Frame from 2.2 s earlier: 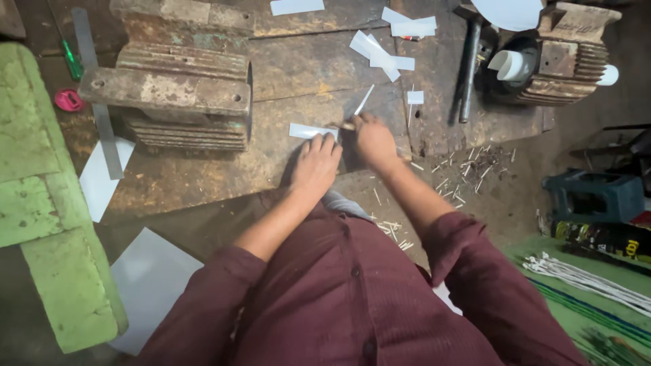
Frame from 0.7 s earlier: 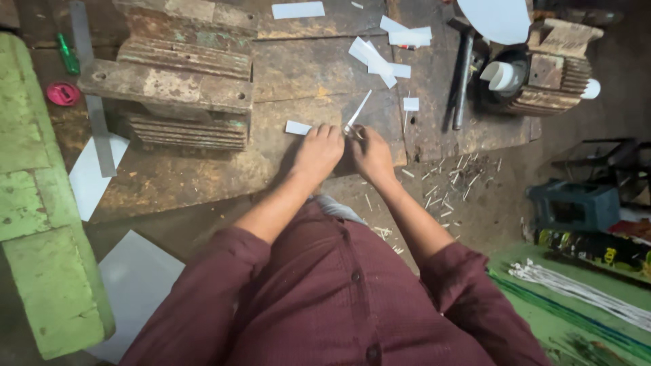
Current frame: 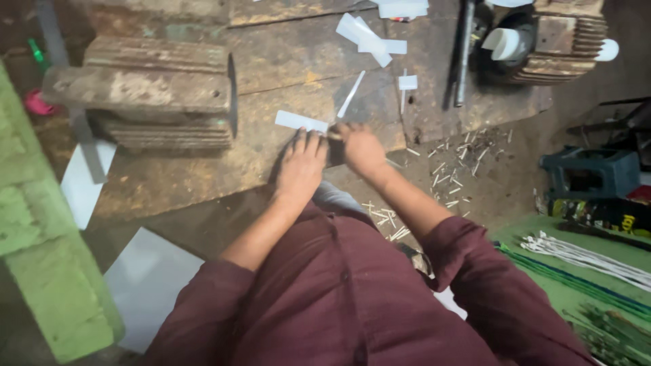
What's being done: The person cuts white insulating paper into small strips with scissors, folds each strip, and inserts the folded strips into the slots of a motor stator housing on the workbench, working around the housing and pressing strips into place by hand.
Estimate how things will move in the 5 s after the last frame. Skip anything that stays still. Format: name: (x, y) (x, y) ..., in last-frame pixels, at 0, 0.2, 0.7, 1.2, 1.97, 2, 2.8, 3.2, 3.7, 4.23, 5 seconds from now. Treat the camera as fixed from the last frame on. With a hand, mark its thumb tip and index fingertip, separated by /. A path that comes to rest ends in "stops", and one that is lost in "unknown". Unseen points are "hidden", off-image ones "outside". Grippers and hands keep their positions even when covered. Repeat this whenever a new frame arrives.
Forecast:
gold-handled scissors: (341, 133) (339, 126) (371, 89) stops
white insulating paper strip: (303, 122) (298, 125) (304, 124) (292, 141) (240, 125) (241, 125) (231, 120) (227, 122) hidden hidden hidden
left hand: (317, 158)/(321, 137) (316, 154)/(320, 139) (296, 129)/(286, 130) (275, 147)/(272, 143) (216, 203)/(211, 199) (216, 203)/(210, 199) (172, 191)/(159, 196) (83, 142)/(83, 137) (95, 134)/(77, 121) (99, 134)/(75, 123) (258, 167)/(244, 160)
right hand: (338, 141)/(333, 130) (340, 129)/(338, 123) (339, 136)/(348, 101) (302, 152)/(289, 131) (227, 129)/(223, 120) (227, 129)/(223, 120) (228, 128)/(232, 116) (229, 132)/(229, 120) (229, 124)/(231, 107) (262, 88)/(265, 76) outside

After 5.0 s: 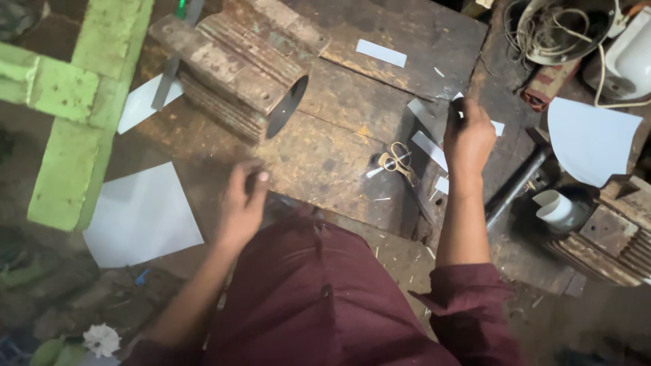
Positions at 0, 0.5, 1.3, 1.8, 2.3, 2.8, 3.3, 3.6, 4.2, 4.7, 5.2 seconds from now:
gold-handled scissors: (405, 171) (405, 171) (405, 171) (405, 171) (405, 171) (405, 171) (405, 171) (405, 171) (373, 187) (364, 191) (382, 202)
white insulating paper strip: (460, 106) (358, 193) (339, 219) (354, 200) (320, 197) (312, 204) (326, 218) (345, 220) (334, 164) (336, 163) (345, 176)
left hand: (263, 176)/(258, 163) (347, 196)/(350, 185) (340, 205)/(340, 193) (342, 205)/(341, 195) (309, 205)/(316, 181) (304, 204)/(313, 195) (320, 215)/(323, 212) (333, 211)/(342, 206) (332, 198)/(344, 181) (331, 208)/(346, 182) (333, 196)/(356, 189)
right hand: (453, 108)/(458, 101) (367, 202)/(368, 191) (355, 201)/(358, 198) (356, 202)/(362, 198) (345, 195)/(349, 192) (316, 222)/(323, 215) (329, 231)/(335, 223) (344, 226)/(353, 229) (369, 189)/(381, 182) (359, 190)/(362, 181) (367, 179)/(367, 192)

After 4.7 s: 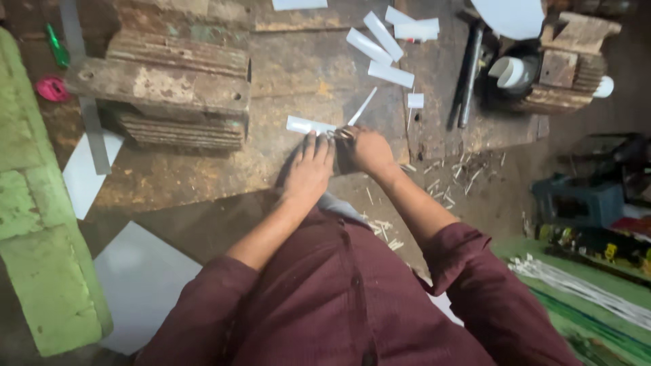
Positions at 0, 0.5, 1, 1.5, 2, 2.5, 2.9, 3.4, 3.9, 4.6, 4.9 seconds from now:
gold-handled scissors: (351, 137) (371, 138) (394, 147) (353, 130) (348, 135) (366, 108) (382, 115) stops
white insulating paper strip: (311, 126) (332, 132) (360, 140) (310, 126) (311, 126) (296, 134) (317, 133) (260, 126) hidden hidden hidden
left hand: (328, 169)/(329, 139) (327, 156)/(345, 138) (353, 142)/(350, 133) (330, 153)/(331, 141) (323, 164)/(330, 139) (333, 144)/(342, 132) (305, 131)/(297, 120) (241, 173)/(225, 164) (206, 215)/(195, 204) (185, 188)/(173, 185) (188, 190)/(179, 188)
right hand: (345, 140)/(342, 130) (348, 126)/(351, 138) (362, 144)/(364, 139) (349, 139)/(354, 126) (345, 140)/(344, 130) (364, 117)/(377, 99) (321, 148)/(319, 120) (257, 133)/(252, 122) (225, 126)/(222, 122) (229, 130)/(225, 125) (223, 131)/(222, 128)

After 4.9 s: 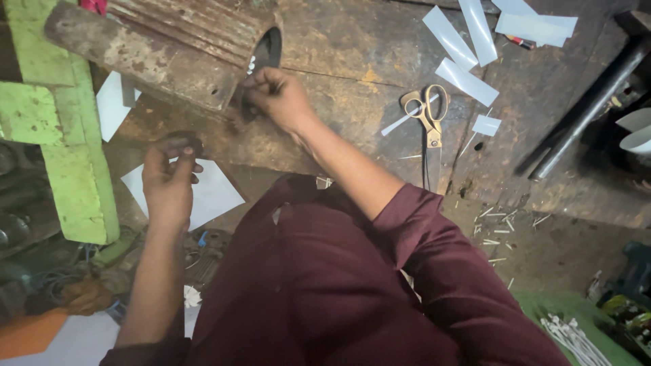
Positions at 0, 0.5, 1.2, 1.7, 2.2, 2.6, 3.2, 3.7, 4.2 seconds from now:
white insulating paper strip: hidden (260, 99) (246, 95) (245, 98) hidden hidden hidden hidden hidden
left hand: (190, 150)/(184, 145) (159, 133)/(152, 129) (112, 65)/(119, 52) (114, 61)/(111, 43) (121, 67)/(121, 49) (137, 68)/(141, 54) (117, 80)/(115, 74) (120, 82)/(116, 76) (109, 71)/(114, 62)
right hand: (247, 95)/(247, 91) (261, 107)/(264, 96) (249, 100)/(261, 87) (253, 102)/(260, 80) (250, 94)/(260, 79) (247, 102)/(257, 87) (244, 103)/(253, 86) (244, 108)/(252, 90) (244, 108)/(253, 92)

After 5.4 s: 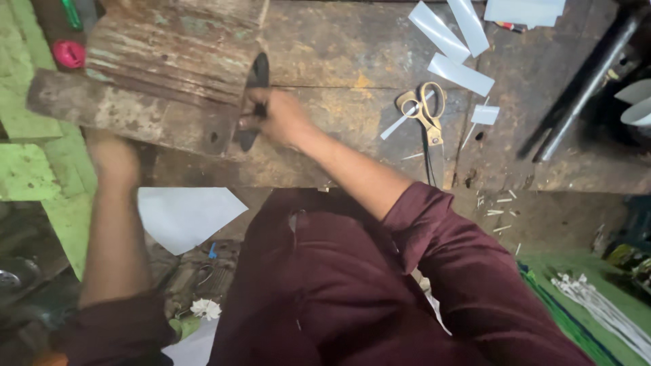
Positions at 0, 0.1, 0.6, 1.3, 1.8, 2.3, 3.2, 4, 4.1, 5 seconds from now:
white insulating paper strip: (438, 32) (438, 32) (438, 32) (326, 179) (354, 228) (381, 207) (356, 185) (338, 202) (343, 207) (343, 216)
left hand: (116, 116)/(112, 96) (116, 112)/(116, 96) (107, 99)/(109, 82) (327, 194)/(315, 172) (351, 207)/(357, 195) (386, 215)/(382, 196) (320, 241)/(316, 220) (313, 219)/(314, 206) (318, 224)/(314, 207) (333, 215)/(336, 209)
right hand: (242, 126)/(250, 114) (246, 123)/(253, 110) (380, 42)/(387, 29) (339, 183)/(337, 172) (381, 230)/(376, 220) (403, 204)/(407, 198) (354, 213)/(352, 203) (361, 221)/(369, 204) (368, 214)/(375, 202) (345, 236)/(355, 235)

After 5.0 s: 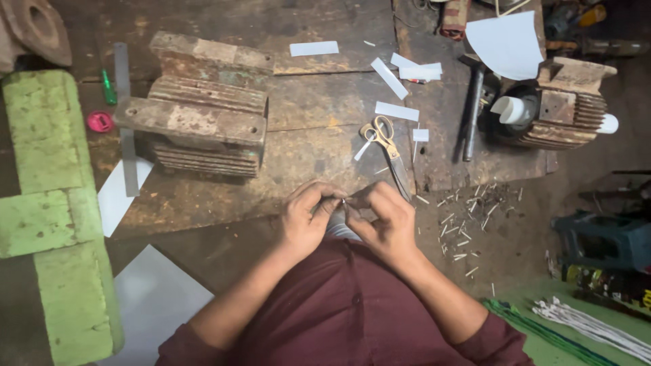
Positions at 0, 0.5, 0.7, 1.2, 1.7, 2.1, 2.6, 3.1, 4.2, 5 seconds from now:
gold-handled scissors: (390, 148) (390, 148) (390, 148) (390, 148) (365, 158) (360, 159) (367, 150) (391, 174) (350, 166) (356, 153)
white insulating paper strip: (344, 200) (355, 189) (360, 192) (369, 169) (325, 158) (326, 158) (326, 158) (357, 173) (316, 157) (317, 156)
left hand: (337, 199)/(338, 193) (350, 195)/(347, 185) (355, 192)/(352, 185) (358, 166)/(358, 157) (341, 191)/(344, 168) (342, 191)/(345, 166) (343, 182)/(352, 170) (351, 188)/(345, 177) (328, 195)/(335, 169) (336, 187)/(339, 170)
right hand: (350, 210)/(358, 204) (367, 195)/(368, 189) (368, 197)/(371, 192) (370, 173)/(376, 168) (367, 166)/(372, 152) (357, 161)/(359, 152) (366, 154)/(366, 143) (362, 173)/(365, 170) (351, 173)/(353, 162) (355, 158)/(353, 148)

